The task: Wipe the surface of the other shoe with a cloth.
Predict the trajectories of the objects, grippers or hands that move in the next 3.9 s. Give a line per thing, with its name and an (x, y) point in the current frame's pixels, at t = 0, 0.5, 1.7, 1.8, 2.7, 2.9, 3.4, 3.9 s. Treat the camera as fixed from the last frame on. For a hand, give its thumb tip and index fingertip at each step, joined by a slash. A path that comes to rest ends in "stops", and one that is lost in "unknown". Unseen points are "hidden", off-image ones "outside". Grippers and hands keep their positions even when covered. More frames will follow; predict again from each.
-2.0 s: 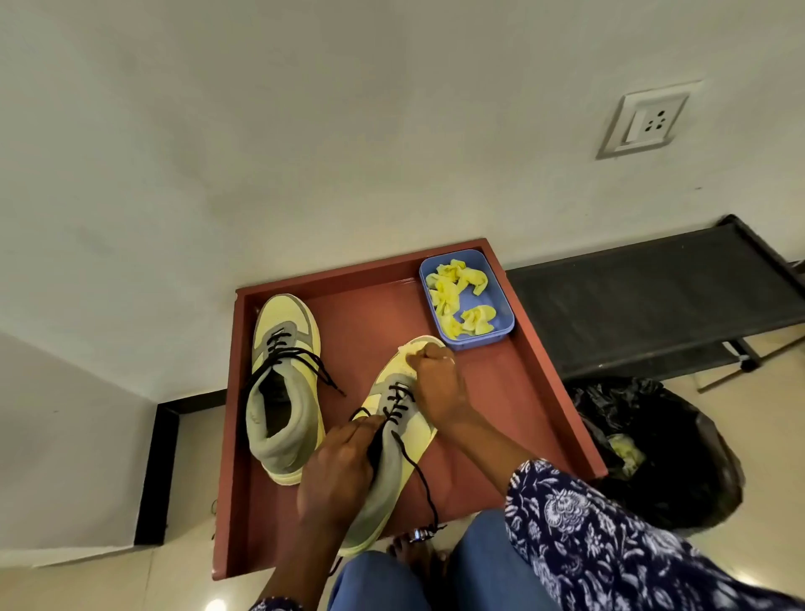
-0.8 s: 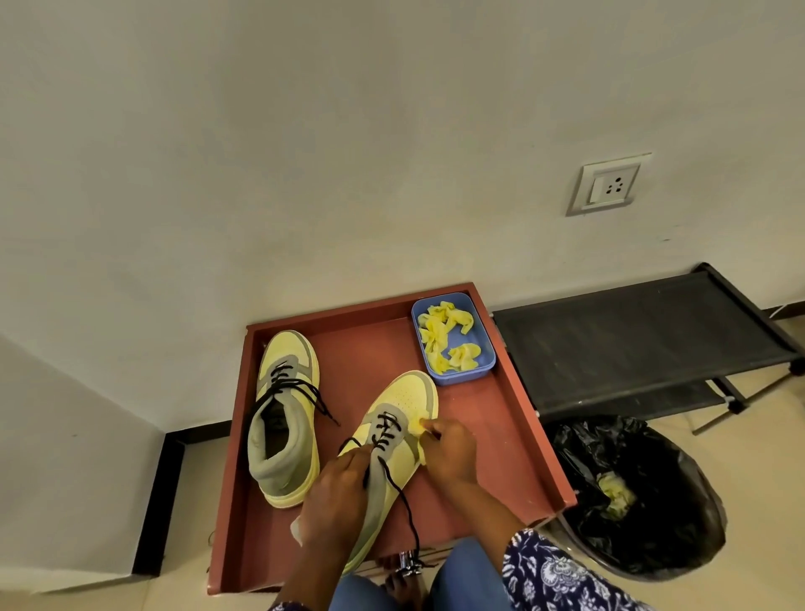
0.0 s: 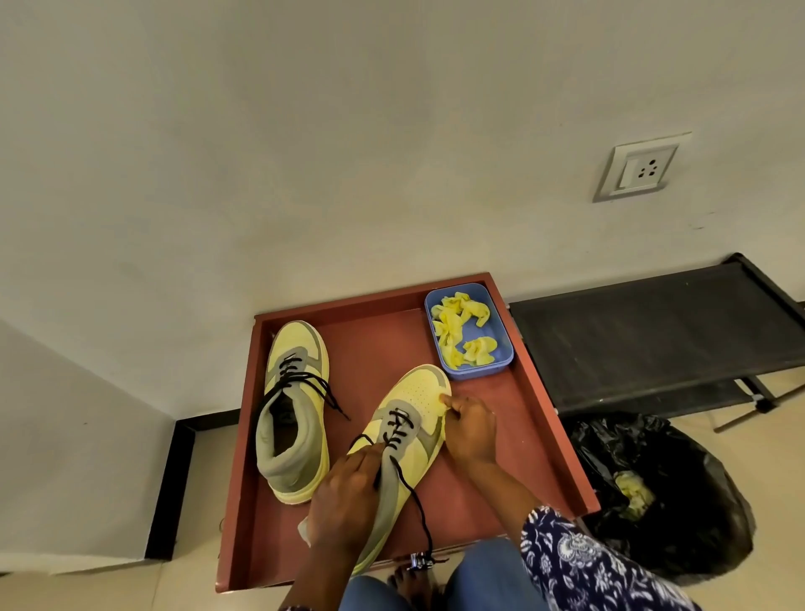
yellow and grey sneaker with black laces: (394, 459) (389, 457) (401, 474) (403, 478) (427, 430) (419, 427) (398, 415) (389, 411)
small crumpled yellow cloth: (444, 404) (442, 411) (506, 441) (511, 434) (508, 478) (510, 466) (456, 479) (444, 467)
left hand: (373, 478)/(382, 457) (372, 483)/(384, 462) (369, 454)/(380, 438) (374, 452)/(382, 436) (402, 395)/(415, 400) (396, 386)/(409, 390) (406, 408)/(370, 374) (419, 448)/(372, 414)
right hand: (453, 412)/(442, 393) (454, 423)/(442, 403) (517, 438)/(508, 422) (524, 430)/(515, 414) (526, 484)/(509, 460) (522, 476)/(507, 452) (468, 487)/(454, 465) (458, 475)/(448, 449)

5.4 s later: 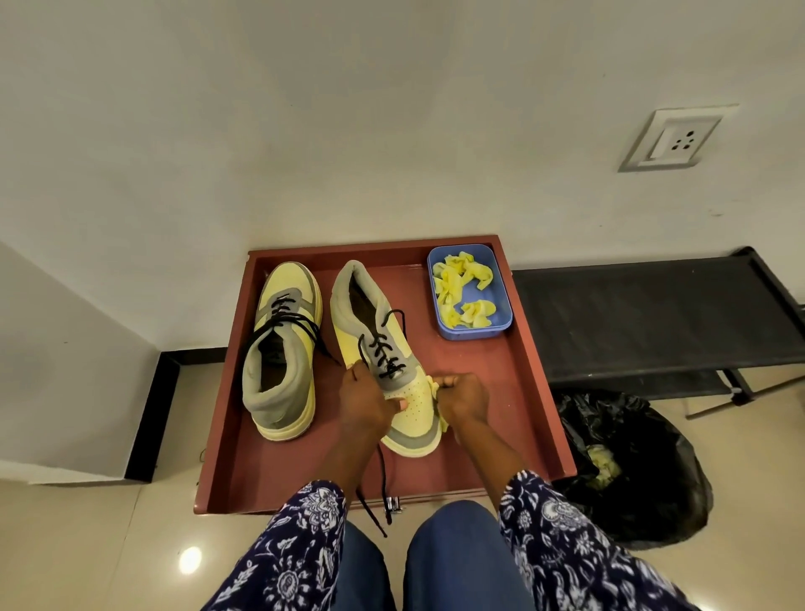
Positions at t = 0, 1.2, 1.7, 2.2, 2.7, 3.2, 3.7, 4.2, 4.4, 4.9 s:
small crumpled yellow cloth: (435, 392) (425, 452) (430, 413) (429, 397) (421, 453) (431, 415) (428, 372) (427, 394) (426, 414) (432, 412)
left hand: (405, 399)/(367, 365) (420, 462)/(377, 422) (411, 463)/(371, 418) (410, 461)/(367, 419) (415, 458)/(368, 421) (416, 457)/(370, 422) (417, 458)/(368, 418) (417, 454)/(369, 418) (409, 448)/(370, 419) (415, 455)/(371, 420)
right hand: (445, 393)/(427, 382) (431, 462)/(429, 428) (438, 421)/(425, 397) (434, 407)/(421, 385) (429, 459)/(418, 445) (440, 426)/(422, 410) (430, 380)/(414, 363) (436, 411)/(424, 383) (435, 435)/(429, 403) (439, 421)/(424, 396)

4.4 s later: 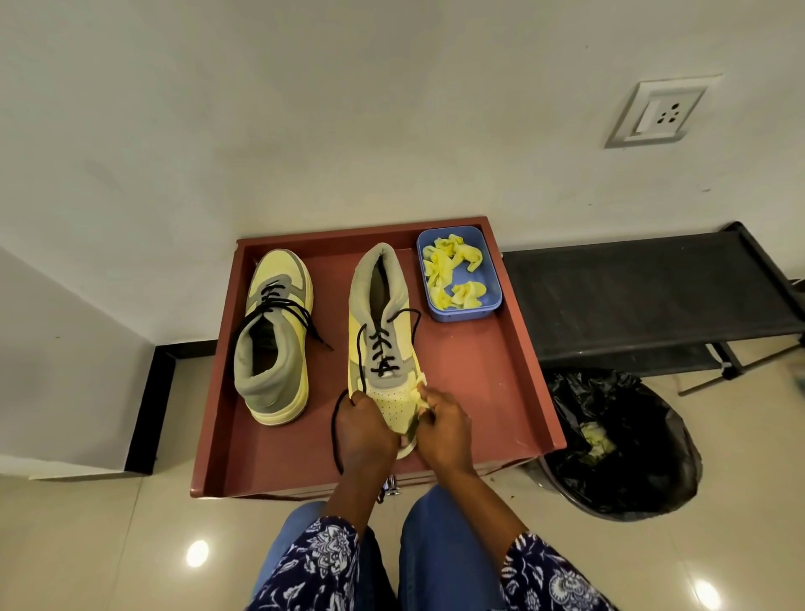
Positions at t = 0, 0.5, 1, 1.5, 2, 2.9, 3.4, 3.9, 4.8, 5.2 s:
small crumpled yellow cloth: (418, 394) (423, 391) (416, 350) (412, 388) (413, 402) (409, 370) (414, 393) (415, 347) (416, 409) (412, 438)
right hand: (427, 414)/(421, 383) (430, 400)/(415, 376) (423, 360)/(411, 338) (423, 401)/(413, 374) (424, 414)/(420, 388) (421, 384)/(407, 356) (428, 407)/(420, 382) (419, 352)/(407, 338) (419, 419)/(419, 393) (410, 444)/(412, 426)

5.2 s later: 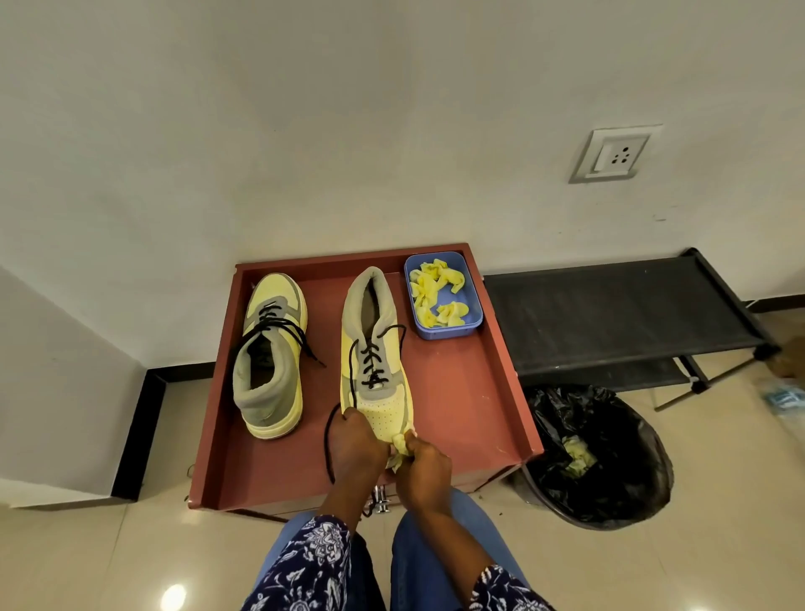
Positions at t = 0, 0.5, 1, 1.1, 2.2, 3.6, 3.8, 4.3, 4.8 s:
yellow and grey sneaker with black laces: (374, 363) (370, 369) (367, 368) (363, 370) (353, 409) (388, 401) stops
small crumpled yellow cloth: (401, 447) (370, 468) (395, 471) (394, 469) (440, 383) (451, 386) (457, 374) (443, 380) (421, 368)
left hand: (390, 442)/(353, 417) (351, 447)/(328, 418) (370, 437)/(312, 408) (363, 440)/(310, 411) (318, 475)/(296, 417) (349, 457)/(333, 393) (350, 460)/(334, 385) (352, 463)/(341, 385) (351, 465)/(343, 387)
right hand: (400, 452)/(401, 436) (382, 463)/(371, 457) (402, 472)/(393, 457) (401, 470)/(395, 453) (452, 388)/(450, 395) (452, 384)/(456, 379) (459, 376)/(458, 369) (455, 380)/(456, 372) (411, 392)/(406, 378)

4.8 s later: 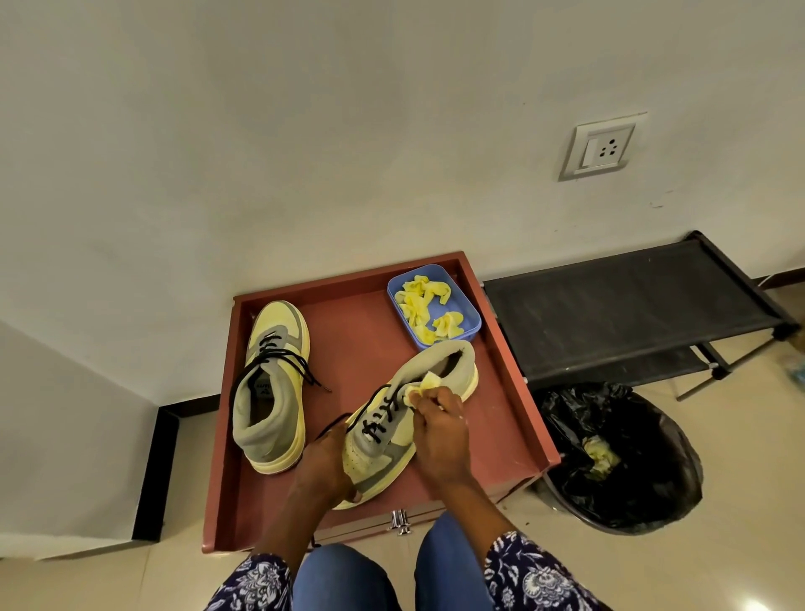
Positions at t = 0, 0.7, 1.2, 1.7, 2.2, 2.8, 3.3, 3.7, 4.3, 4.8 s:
yellow and grey sneaker with black laces: (399, 418) (399, 418) (401, 417) (400, 426) (385, 435) stops
small crumpled yellow cloth: (425, 387) (429, 385) (460, 399) (474, 403) (443, 396) (433, 394) (457, 386) (453, 383) (453, 362) (433, 404)
left hand: (363, 494)/(349, 413) (365, 492)/(349, 413) (382, 460)/(353, 403) (407, 390)/(411, 385) (400, 398)/(400, 396) (394, 398)/(396, 407) (394, 402)/(398, 408) (391, 403)/(395, 412) (390, 407)/(396, 417) (387, 409)/(389, 417)
right hand: (417, 413)/(411, 398) (423, 403)/(416, 394) (468, 399)/(462, 389) (479, 404)/(471, 395) (436, 404)/(441, 387) (424, 402)/(421, 400) (457, 386)/(454, 377) (447, 396)/(446, 383) (453, 376)/(441, 376) (442, 402)/(438, 390)

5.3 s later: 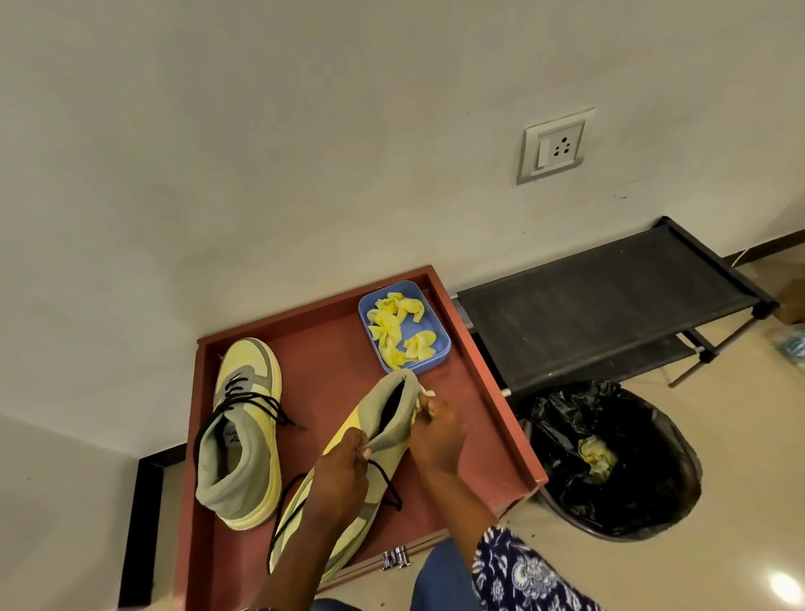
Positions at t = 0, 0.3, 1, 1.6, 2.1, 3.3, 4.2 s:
yellow and grey sneaker with black laces: (356, 472) (355, 473) (347, 493) (343, 493) (346, 503) (344, 515) (336, 523)
small crumpled yellow cloth: (421, 401) (391, 436) (438, 423) (435, 436) (435, 436) (445, 425) (438, 472)
left hand: (362, 444)/(365, 452) (362, 443)/(365, 451) (356, 465)/(353, 471) (364, 485)/(352, 479) (365, 494)/(363, 487) (359, 513)/(349, 505) (413, 442)/(388, 437)
right hand: (423, 409)/(417, 406) (387, 443)/(386, 440) (437, 422)/(430, 411) (433, 438)/(428, 430) (441, 440)/(432, 435) (447, 416)/(446, 418) (439, 462)/(432, 458)

